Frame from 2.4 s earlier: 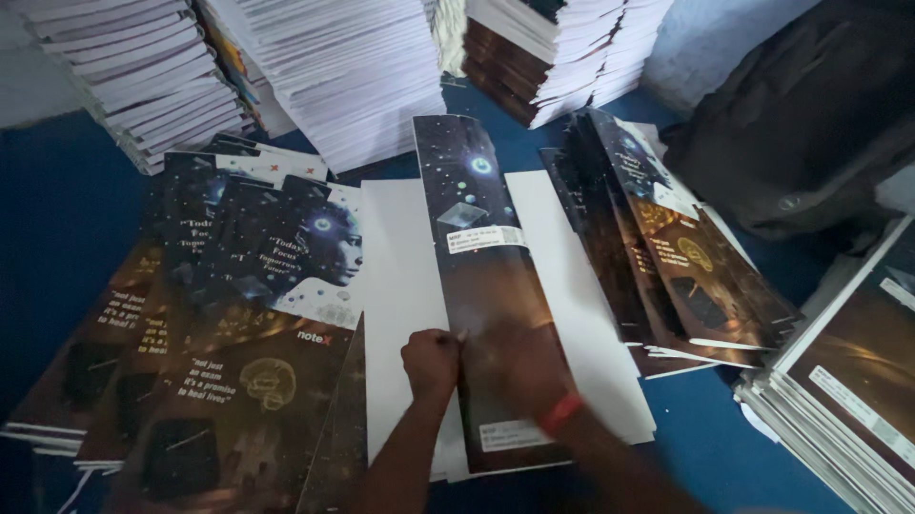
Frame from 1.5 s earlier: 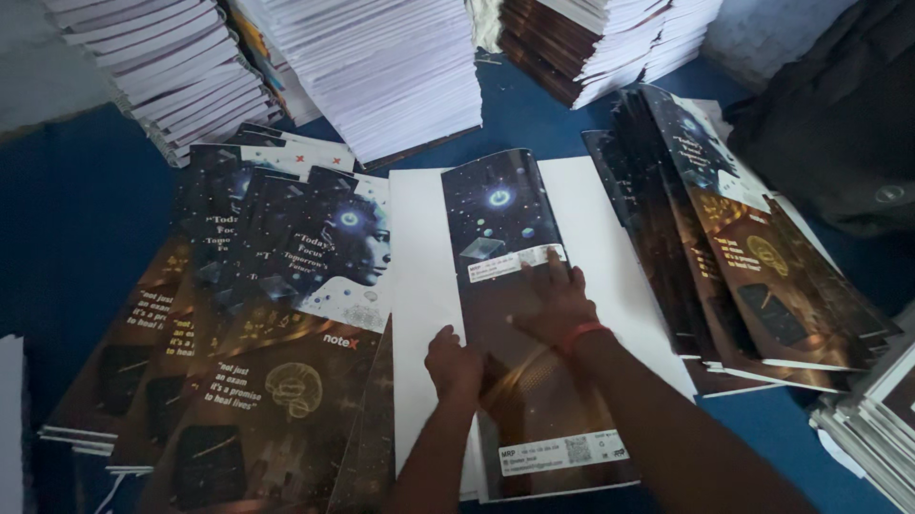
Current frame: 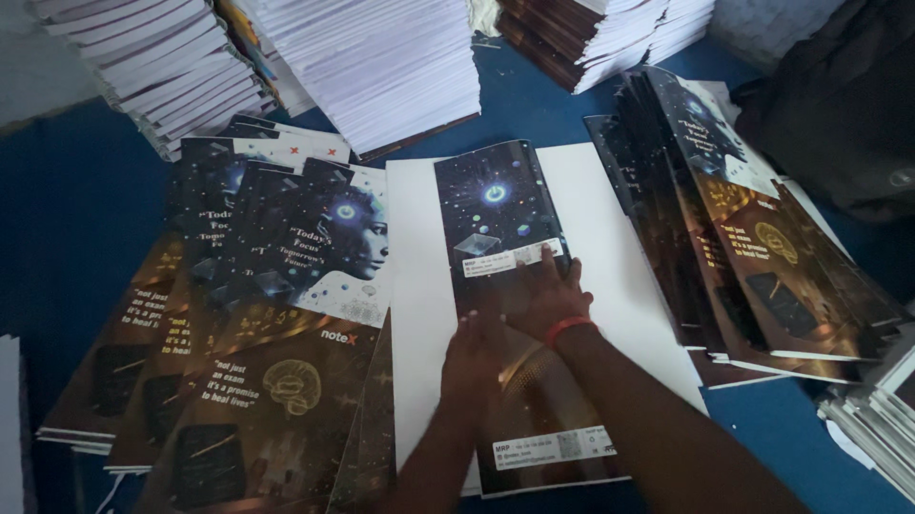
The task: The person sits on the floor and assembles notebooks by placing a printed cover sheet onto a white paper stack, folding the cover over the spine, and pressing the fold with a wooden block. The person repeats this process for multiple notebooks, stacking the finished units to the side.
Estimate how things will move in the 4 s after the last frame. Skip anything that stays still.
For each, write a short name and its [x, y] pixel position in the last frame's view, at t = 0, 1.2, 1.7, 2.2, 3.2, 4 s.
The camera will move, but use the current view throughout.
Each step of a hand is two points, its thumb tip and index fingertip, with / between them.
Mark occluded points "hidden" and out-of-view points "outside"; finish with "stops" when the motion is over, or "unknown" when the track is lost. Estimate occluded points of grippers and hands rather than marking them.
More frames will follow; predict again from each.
wooden block: hidden hidden [592, 377] [553, 245] [560, 306] [570, 350]
left hand: [503, 368]/[497, 313] [508, 387]/[496, 317] [507, 382]/[495, 316] [498, 369]/[504, 313] [498, 348]/[508, 314] [499, 343]/[511, 313]
right hand: [504, 323]/[520, 260] [597, 488]/[599, 477] [574, 393]/[580, 363] [570, 251]/[551, 244] [567, 313]/[565, 303] [584, 353]/[583, 342]

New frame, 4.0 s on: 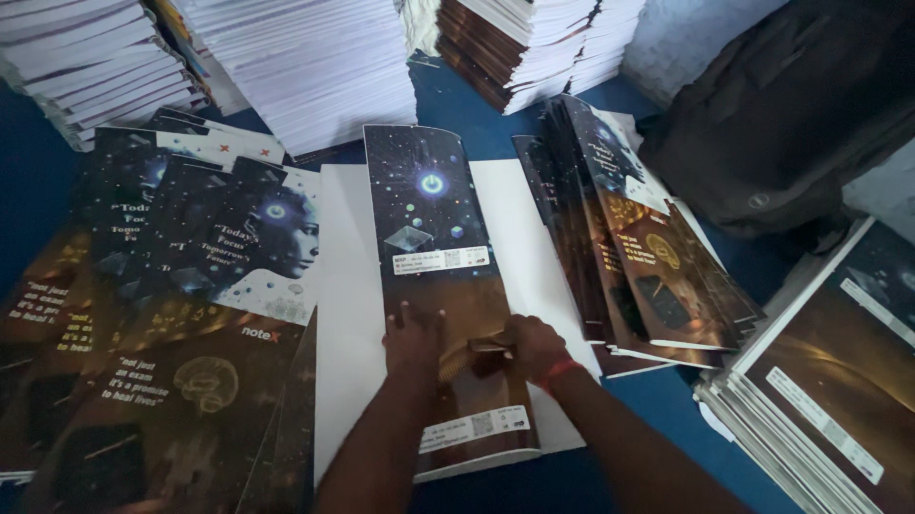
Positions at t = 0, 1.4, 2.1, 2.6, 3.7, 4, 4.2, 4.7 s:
printed noteX cover sheet: [446, 288] [445, 293] [447, 291] [431, 317] [425, 326] stops
wooden block: [495, 344] [509, 410] [520, 454] [499, 376] [505, 335] [502, 328] [502, 322] [498, 302]
left hand: [429, 339]/[441, 311] [438, 328]/[440, 310] [441, 331]/[437, 305] [414, 411]/[424, 336] [415, 424]/[429, 335] [420, 422]/[428, 336] [421, 393]/[427, 334] [418, 372]/[428, 333]
right hand: [507, 347]/[506, 337] [516, 435]/[498, 412] [520, 465]/[507, 460] [512, 436]/[497, 388] [482, 394]/[485, 336] [480, 384]/[483, 329] [479, 374]/[483, 323] [473, 353]/[479, 302]

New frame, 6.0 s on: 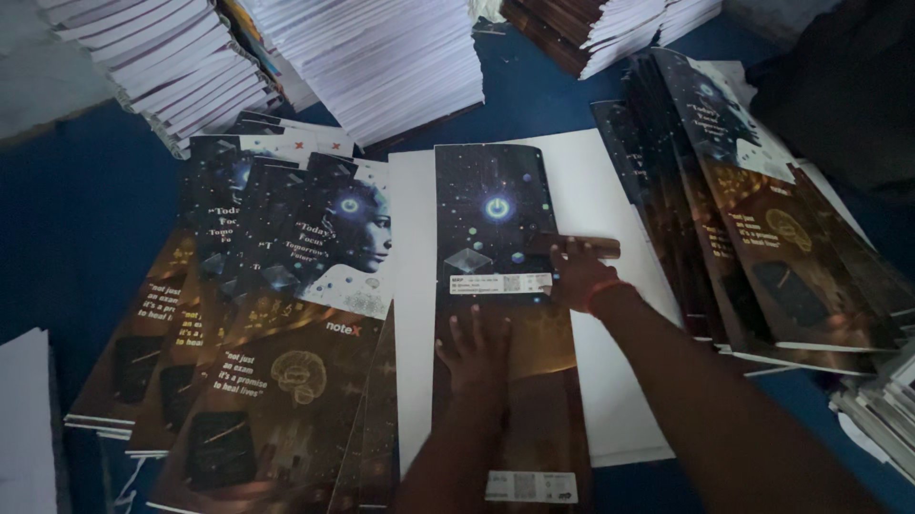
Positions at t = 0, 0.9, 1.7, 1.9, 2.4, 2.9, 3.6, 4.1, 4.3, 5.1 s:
printed noteX cover sheet: [503, 317] [514, 315] [513, 314] [512, 309] [512, 306] [508, 303] [511, 317] [520, 320] [517, 320] [523, 315]
wooden block: [575, 247] [579, 213] [578, 194] [578, 186] [577, 176] [587, 184] [615, 256] [651, 362] [650, 407] [754, 506]
left hand: [504, 370]/[506, 313] [507, 372]/[512, 318] [515, 380]/[514, 318] [546, 390]/[511, 319] [539, 380]/[510, 317] [535, 379]/[507, 315] [509, 397]/[509, 316] [508, 425]/[507, 341] [510, 412]/[497, 348] [514, 388]/[484, 354]
right hand: [546, 292]/[554, 245] [569, 238]/[562, 210] [564, 219]/[561, 191] [560, 207]/[559, 183] [565, 193]/[566, 176] [586, 192]/[570, 173] [621, 290]/[615, 259] [664, 396]/[656, 374] [660, 425]/[666, 417] [576, 438]/[588, 418]

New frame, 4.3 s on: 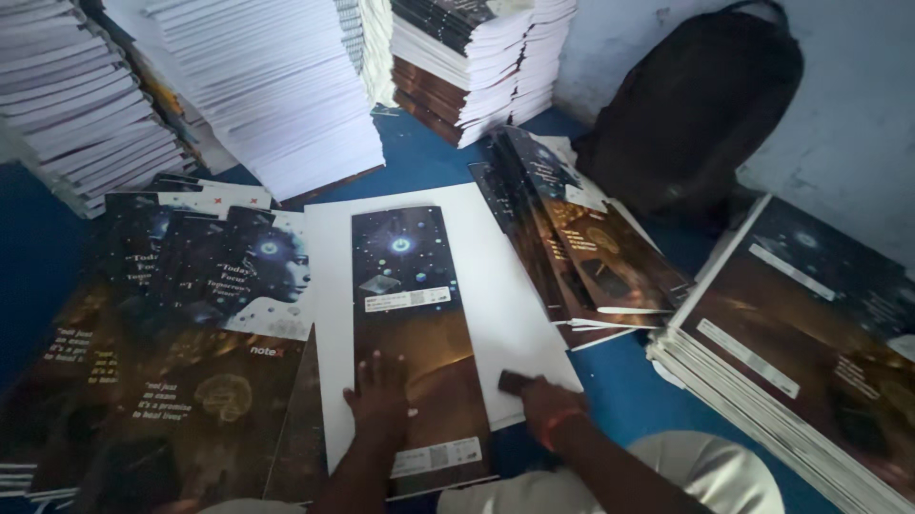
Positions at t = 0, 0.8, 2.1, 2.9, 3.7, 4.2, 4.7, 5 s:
printed noteX cover sheet: [413, 333] [418, 329] [458, 302] [454, 310] [498, 308] [416, 310] [416, 323] [416, 319]
wooden block: [522, 387] [597, 443] stops
left hand: [415, 412]/[399, 358] [416, 392]/[389, 368] [407, 377]/[399, 360] [413, 347]/[407, 350] [426, 340]/[419, 346] [411, 358]/[393, 345] [407, 385]/[395, 381] [408, 381]/[396, 377]
right hand: [532, 401]/[536, 395] [468, 419]/[478, 405] [519, 369]/[525, 336] [503, 399]/[515, 352] [497, 392]/[490, 384] [497, 382]/[482, 387] [505, 411]/[504, 381] [510, 396]/[510, 365]

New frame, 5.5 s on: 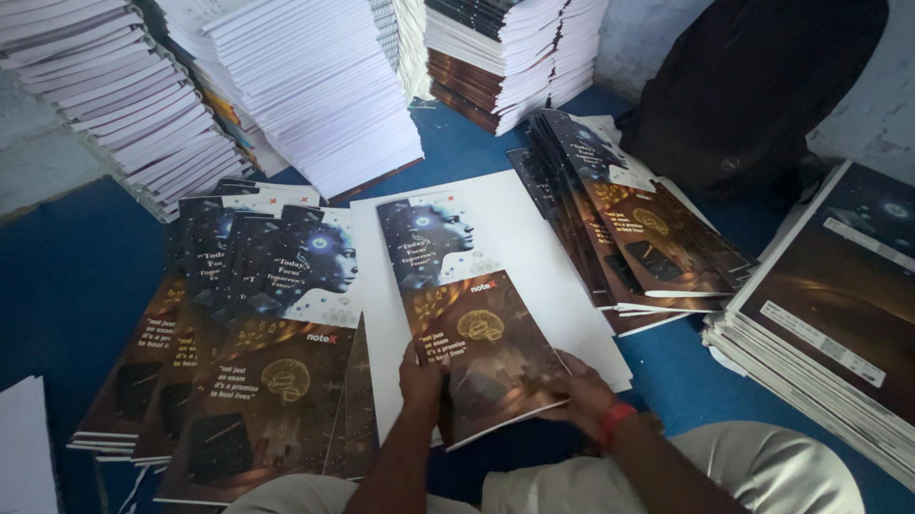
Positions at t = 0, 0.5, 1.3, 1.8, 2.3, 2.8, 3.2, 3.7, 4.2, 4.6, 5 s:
printed noteX cover sheet: [462, 300] [546, 207] [607, 202] [612, 202] [630, 199] stops
printed noteX cover sheet: [526, 271] [526, 271] [526, 271] [526, 271] [526, 271] [482, 291] stops
left hand: [449, 359]/[428, 339] [435, 343]/[434, 345] [430, 373]/[409, 357] [422, 382]/[392, 363] [418, 379]/[388, 367] [409, 369]/[380, 359] [409, 372]/[377, 361] [411, 372]/[380, 361] [406, 363]/[371, 361] [406, 365]/[372, 364] [404, 358]/[382, 357]
right hand: [546, 379]/[543, 353] [615, 319]/[616, 279] [627, 317]/[633, 281] [603, 303]/[598, 266] [596, 321]/[593, 310] [589, 354]/[603, 327] [602, 350]/[613, 320] [599, 344]/[616, 325] [603, 339]/[619, 324] [600, 338]/[615, 321] [592, 331]/[595, 302]

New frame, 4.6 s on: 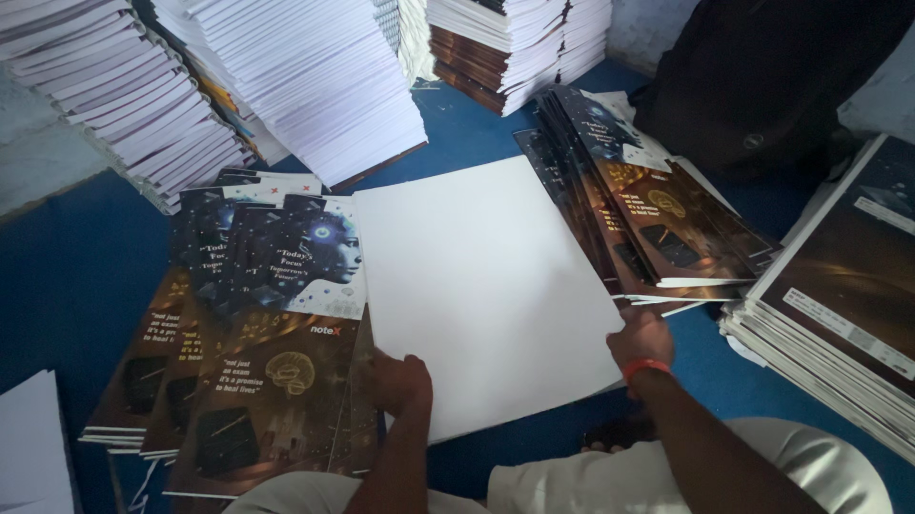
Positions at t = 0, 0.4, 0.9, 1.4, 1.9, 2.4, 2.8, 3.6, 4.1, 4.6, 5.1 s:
printed noteX cover sheet: [489, 288] [488, 290] [458, 298] [460, 298] [465, 273] [466, 273] [475, 284] [489, 291] [489, 288] [508, 285] [504, 284]
left hand: [409, 359]/[374, 358] [407, 353]/[385, 351] [387, 355]/[379, 356] [409, 319]/[406, 327] [426, 292]/[441, 309] [456, 313]/[464, 326] [450, 328]/[447, 301] [413, 324]/[433, 329] [450, 415]/[447, 338] [452, 367]/[441, 380] [484, 437]/[455, 421]
right hand: [610, 333]/[625, 315] [601, 326]/[605, 295] [533, 327]/[529, 293] [512, 326]/[516, 288] [450, 352]/[454, 342] [436, 365]/[442, 351] [507, 339]/[520, 315] [522, 351]/[507, 357] [519, 346]/[508, 348] [534, 334]/[516, 339] [534, 333]/[519, 341]

